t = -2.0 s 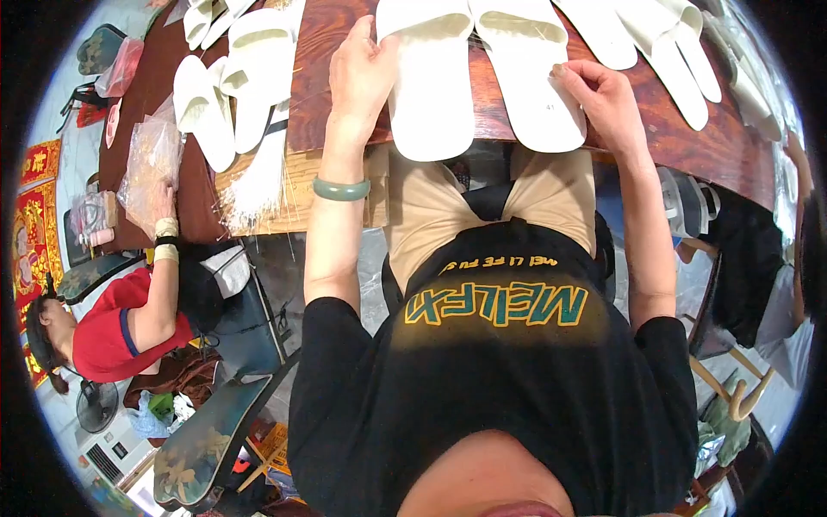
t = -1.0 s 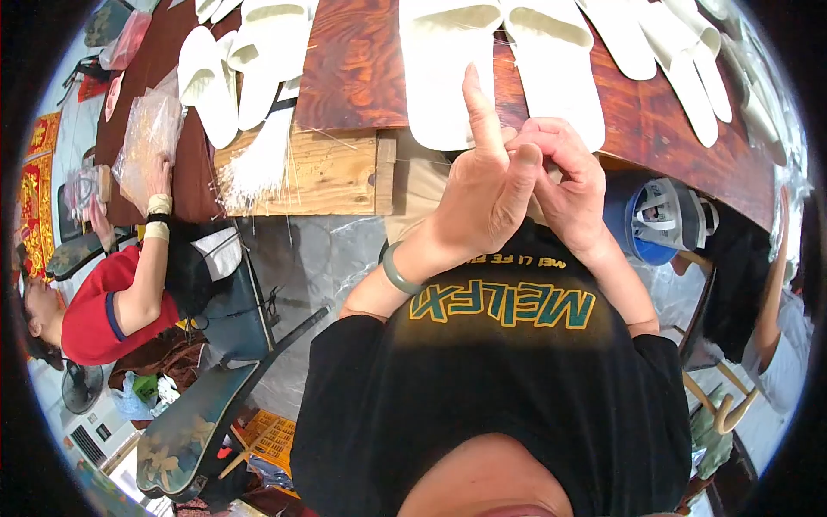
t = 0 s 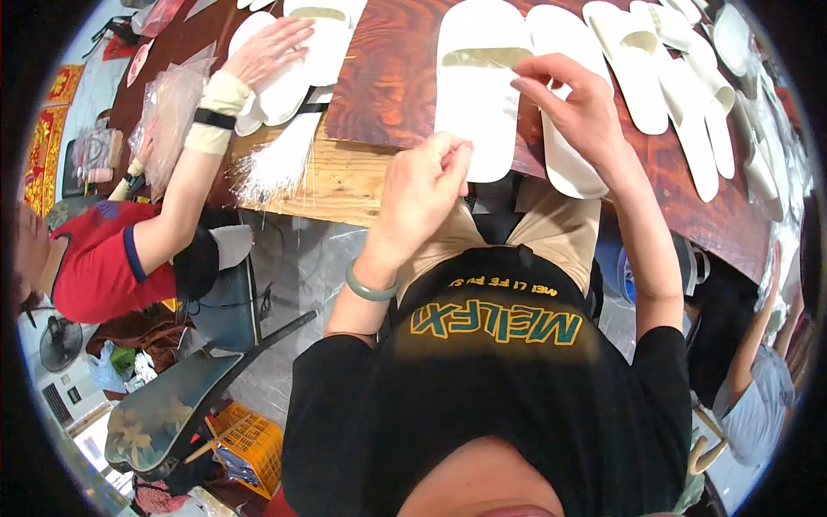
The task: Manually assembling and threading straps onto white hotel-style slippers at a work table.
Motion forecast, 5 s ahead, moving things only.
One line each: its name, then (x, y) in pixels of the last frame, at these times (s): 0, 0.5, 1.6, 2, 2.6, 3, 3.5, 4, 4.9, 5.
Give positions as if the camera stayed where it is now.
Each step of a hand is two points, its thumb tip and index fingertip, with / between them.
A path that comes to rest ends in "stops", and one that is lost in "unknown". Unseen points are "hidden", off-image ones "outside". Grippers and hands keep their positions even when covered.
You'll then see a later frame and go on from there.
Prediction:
bunch of thin plastic ties: (519, 75) hidden hidden hidden hidden hidden hidden hidden (558, 109) (557, 108)
thin plastic loop tie: (491, 103) (486, 45) (468, 22) (473, 0) (484, 49) (512, 64) (501, 47) (503, 47) hidden hidden
left hand: (467, 151)/(468, 153) (476, 83)/(469, 95) (482, 61)/(471, 67) (491, 47)/(478, 27) (493, 24)/(500, 29) (497, 31)/(493, 35) (493, 31)/(495, 39) (493, 27)/(494, 35) outside/(435, 1) outside/(435, 1)
right hand: (528, 86)/(524, 74) (505, 14)/(504, 15) (467, 12)/(470, 11) outside (486, 99)/(452, 91) (483, 129)/(460, 110) (467, 114)/(431, 103) (468, 114)/(433, 107) (559, 111)/(564, 110) (559, 110)/(563, 109)

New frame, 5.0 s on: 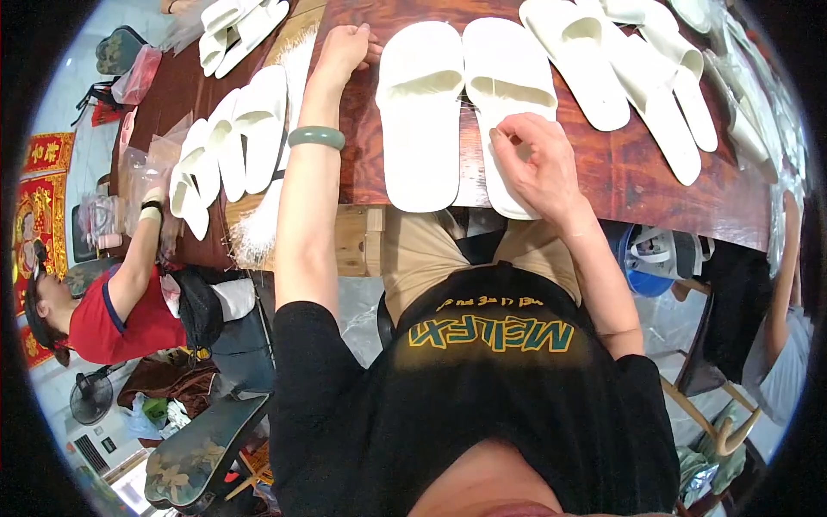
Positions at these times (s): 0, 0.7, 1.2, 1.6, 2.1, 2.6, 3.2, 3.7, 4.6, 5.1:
bunch of thin plastic ties: (499, 133) (487, 122) (487, 120) (484, 113) (483, 131) (452, 182) (450, 153) (450, 149) (519, 160) (519, 137)
thin plastic loop tie: hidden hidden (443, 54) (433, 35) hidden hidden (466, 50) (436, 23) (508, 86) (507, 67)
left hand: (373, 27)/(377, 40) (415, 27)/(389, 38) (418, 38)/(398, 36) (416, 27)/(403, 29) (385, 119)/(382, 103) (409, 117)/(421, 100) (466, 31)/(455, 24) (428, 3)/(433, 3) (501, 35)/(494, 43) (497, 36)/(487, 46)
right hand: (501, 135)/(506, 132) (495, 126)/(499, 124) (495, 124)/(499, 122) (490, 116)/(494, 112) (490, 133)/(490, 123) (456, 164)/(455, 158) (456, 153)/(458, 148) (458, 147)/(461, 141) (524, 154)/(539, 174) (516, 97)/(524, 115)

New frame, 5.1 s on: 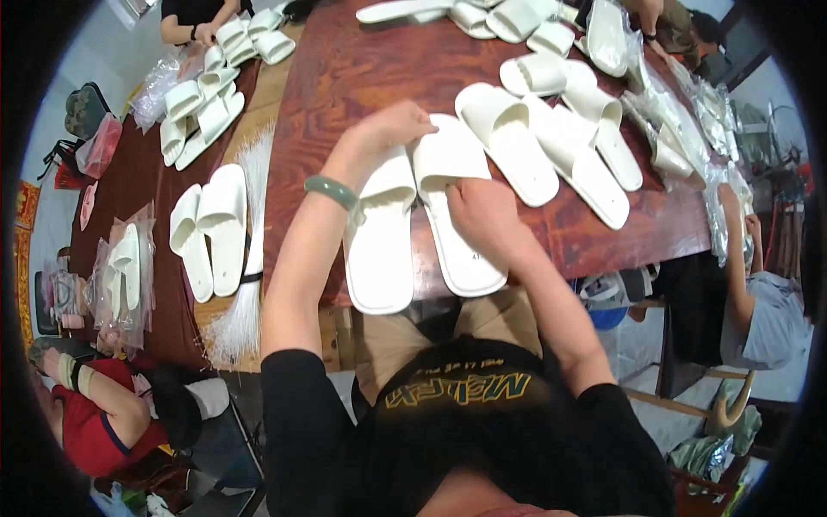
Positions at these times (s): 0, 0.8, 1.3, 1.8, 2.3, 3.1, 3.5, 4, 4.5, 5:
bunch of thin plastic ties: (463, 226) (456, 216) (430, 178) hidden hidden hidden (435, 200) (444, 207) stops
thin plastic loop tie: (446, 162) (444, 153) (393, 104) (411, 115) (395, 122) (409, 114) (405, 104) (401, 115) stops
left hand: (436, 132)/(427, 142) (442, 120)/(442, 124) (382, 103)/(394, 108) (388, 112)/(390, 99) (396, 125)/(374, 87) (397, 114)/(403, 118) (388, 105)/(396, 103) (386, 105)/(389, 105) (394, 110)/(398, 112) (394, 109)/(399, 112)
right hand: (456, 191)/(465, 204) (452, 184)/(463, 187) (410, 111)/(402, 109) (430, 97)/(421, 94) (395, 133)/(385, 127) (430, 99)/(421, 102) (428, 102)/(416, 101) (414, 114)/(410, 113) (406, 121)/(406, 119) unknown

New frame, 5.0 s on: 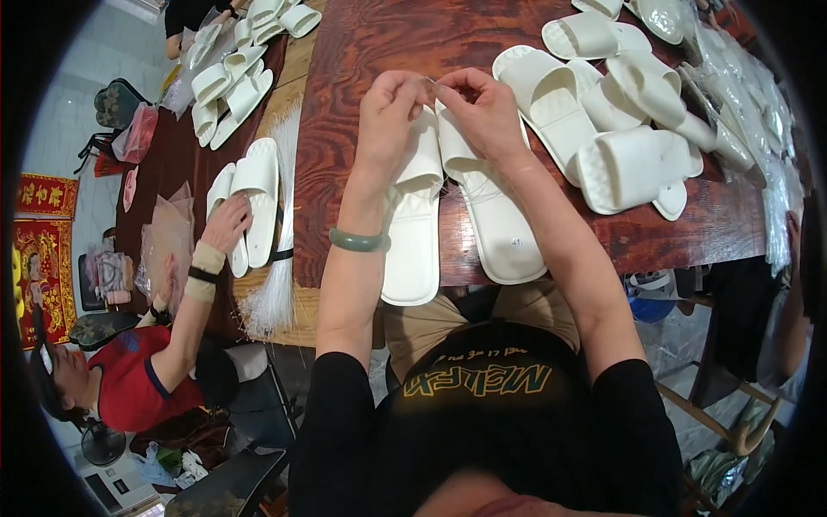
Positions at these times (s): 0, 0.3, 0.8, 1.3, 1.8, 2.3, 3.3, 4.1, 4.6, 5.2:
white slipper: (413, 209) (413, 209) (413, 209) (413, 209) (413, 209) (413, 209) hidden (303, 153) (209, 168) (223, 212)
white slipper: (491, 194) (491, 194) (491, 194) (491, 194) (491, 194) (494, 190) (340, 166) (375, 171) (245, 179) (262, 192)
white slipper: (640, 168) (640, 168) (640, 168) (640, 168) (640, 168) (640, 168) (640, 168) (640, 168) (645, 182) (640, 145)
white slipper: (659, 97) (659, 97) (659, 97) (659, 97) (659, 97) (659, 97) (659, 97) (659, 97) (659, 97) (623, 75)
bunch of thin plastic ties: (478, 183) (479, 182) (482, 181) (483, 181) (484, 179) (545, 192) (649, 224) (639, 220) hidden hidden
left hand: (418, 78)/(425, 81) (420, 80)/(427, 83) (424, 83)/(430, 84) (425, 83)/(431, 85) (429, 85)/(435, 87) (185, 199)/(204, 170) (292, 147)/(303, 136) (348, 147)/(333, 151) (217, 168)/(213, 175) (370, 225)/(368, 213)

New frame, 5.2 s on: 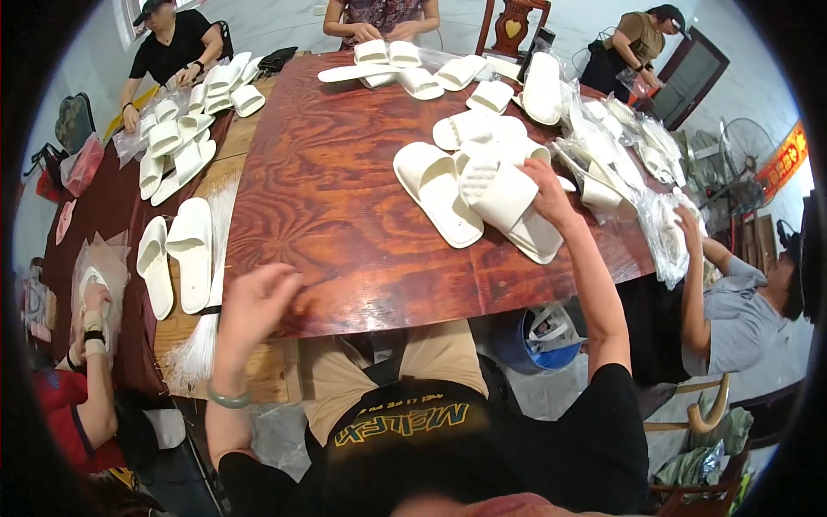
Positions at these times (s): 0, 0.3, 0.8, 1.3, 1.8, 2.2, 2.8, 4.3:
white slipper: (512, 209) (424, 232) (401, 232) (408, 220) stops
white slipper: (498, 158) (396, 221) (332, 247) (345, 240) (345, 240) (345, 240) (345, 240) (335, 244)
thin plastic loop tie: hidden hidden hidden hidden (378, 277) (402, 289) (351, 268) (340, 197)
left hand: (293, 279)/(291, 272) (416, 282)/(399, 262) (305, 246)/(299, 260) (331, 271)/(332, 236) (405, 283)/(354, 232) (433, 296)/(350, 231) (354, 306)/(352, 312) (340, 207)/(351, 211)
right hand: (518, 186)/(509, 169) (461, 218)/(453, 195) (423, 228)/(420, 204) (397, 272)/(396, 251) (392, 295)/(384, 276) (392, 288)/(386, 273) (361, 242)/(360, 232) (350, 202)/(340, 191)

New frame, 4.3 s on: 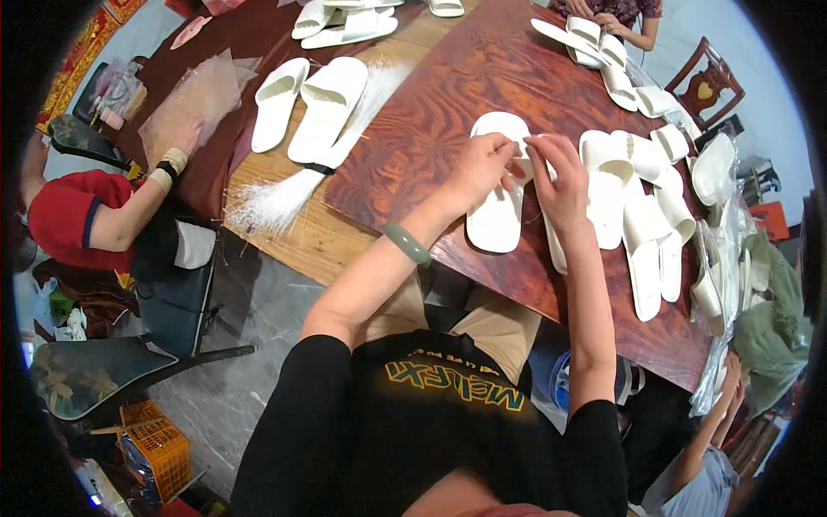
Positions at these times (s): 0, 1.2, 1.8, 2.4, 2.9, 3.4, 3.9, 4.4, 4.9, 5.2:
white slipper: (498, 181) (517, 196) stops
bunch of thin plastic ties: hidden hidden (559, 219) (553, 245) (543, 215) (541, 216) (541, 226) (537, 217) hidden hidden
thin plastic loop tie: (522, 142) (504, 151) (547, 160) (558, 184) (556, 172) (555, 171) (557, 177) (552, 166) (540, 126) (554, 117)
left hand: (513, 150)/(519, 159) (506, 151)/(514, 159) (539, 113)/(532, 115) (551, 144)/(540, 143) (558, 151)/(551, 156) (556, 152)/(553, 155) (554, 152)/(554, 155) (555, 145)/(559, 143) (547, 119)/(549, 116) (541, 112)/(546, 118)
right hand: (533, 153)/(532, 137) (505, 166)/(511, 151) (573, 212)/(562, 203) (573, 227)/(570, 237) (557, 193)/(559, 198) (560, 190)/(557, 192) (565, 195)/(562, 194) (553, 187)/(553, 191) (539, 136)/(544, 128) (562, 129)/(559, 121)

